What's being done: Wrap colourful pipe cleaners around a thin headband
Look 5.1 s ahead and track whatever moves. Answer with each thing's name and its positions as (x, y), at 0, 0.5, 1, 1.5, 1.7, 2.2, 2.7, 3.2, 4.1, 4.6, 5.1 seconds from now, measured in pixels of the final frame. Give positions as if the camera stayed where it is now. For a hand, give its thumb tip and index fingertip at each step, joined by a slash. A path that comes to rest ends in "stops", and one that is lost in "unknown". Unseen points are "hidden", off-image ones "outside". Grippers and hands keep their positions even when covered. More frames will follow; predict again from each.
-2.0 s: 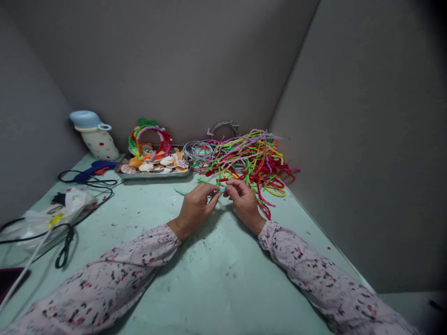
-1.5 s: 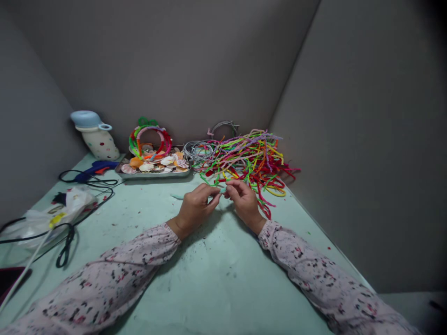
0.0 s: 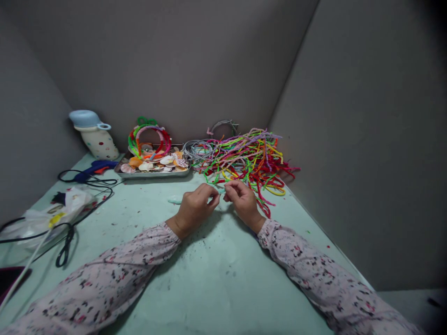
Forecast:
left hand: (217, 195)/(215, 196) (217, 195)/(216, 194) (217, 195)/(215, 191) (218, 198)/(223, 198) (213, 199)/(218, 182) (209, 195)/(220, 180) (213, 191)/(217, 191) (215, 195)/(216, 207) (217, 195)/(213, 202) (218, 195)/(212, 200) (218, 194)/(216, 197)
right hand: (227, 188)/(225, 187) (228, 188)/(225, 188) (223, 191)/(221, 193) stops

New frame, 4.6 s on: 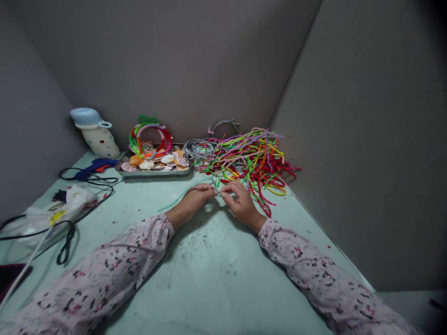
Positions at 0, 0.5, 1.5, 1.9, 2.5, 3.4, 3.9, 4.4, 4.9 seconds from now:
left hand: (218, 193)/(213, 198) (218, 192)/(217, 195) (218, 194)/(214, 198) (219, 196)/(217, 198) (219, 193)/(218, 194) (218, 193)/(220, 190) stops

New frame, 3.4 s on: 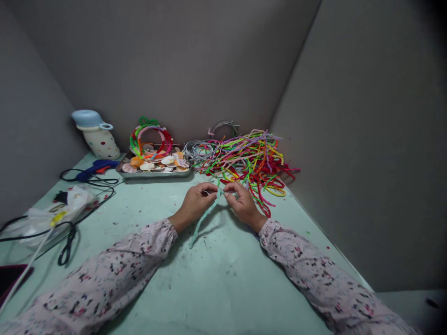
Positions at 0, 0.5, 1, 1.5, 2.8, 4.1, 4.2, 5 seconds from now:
left hand: (218, 194)/(220, 191) (217, 194)/(219, 193) (218, 195)/(220, 192) (217, 194)/(220, 192) (219, 195)/(218, 200) stops

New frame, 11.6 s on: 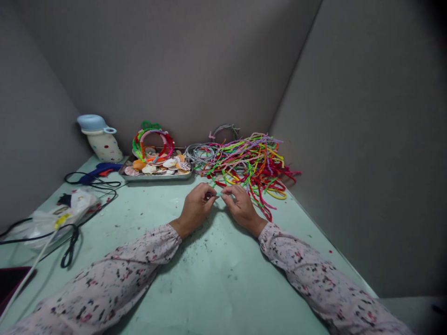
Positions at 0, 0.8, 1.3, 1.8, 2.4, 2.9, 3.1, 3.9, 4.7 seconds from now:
left hand: (214, 196)/(215, 196) (215, 196)/(217, 193) (214, 197)/(214, 194) (215, 196)/(215, 193) (217, 198)/(215, 199) (213, 197)/(213, 197) (215, 197)/(213, 199) (215, 197)/(218, 196) (216, 197)/(216, 205)

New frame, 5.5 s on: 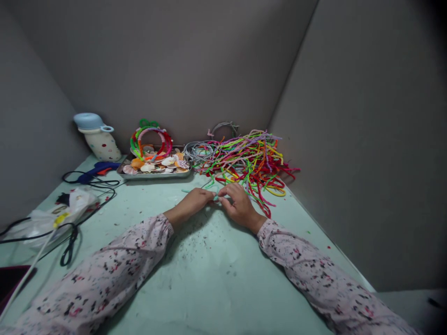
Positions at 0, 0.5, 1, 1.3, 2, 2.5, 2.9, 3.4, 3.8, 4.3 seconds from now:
mint green pipe cleaner: (216, 197) (215, 196) (216, 194) (216, 194) (216, 196) (217, 196) (217, 195) (217, 191) (215, 185) (216, 187)
left hand: (216, 194)/(213, 204) (215, 193)/(211, 202) (217, 193)/(214, 197) (218, 197)/(215, 195) (217, 198)/(216, 197) (217, 197)/(215, 197) (217, 196)/(216, 197) (216, 193)/(218, 193) (214, 194)/(216, 182) (216, 194)/(217, 193)

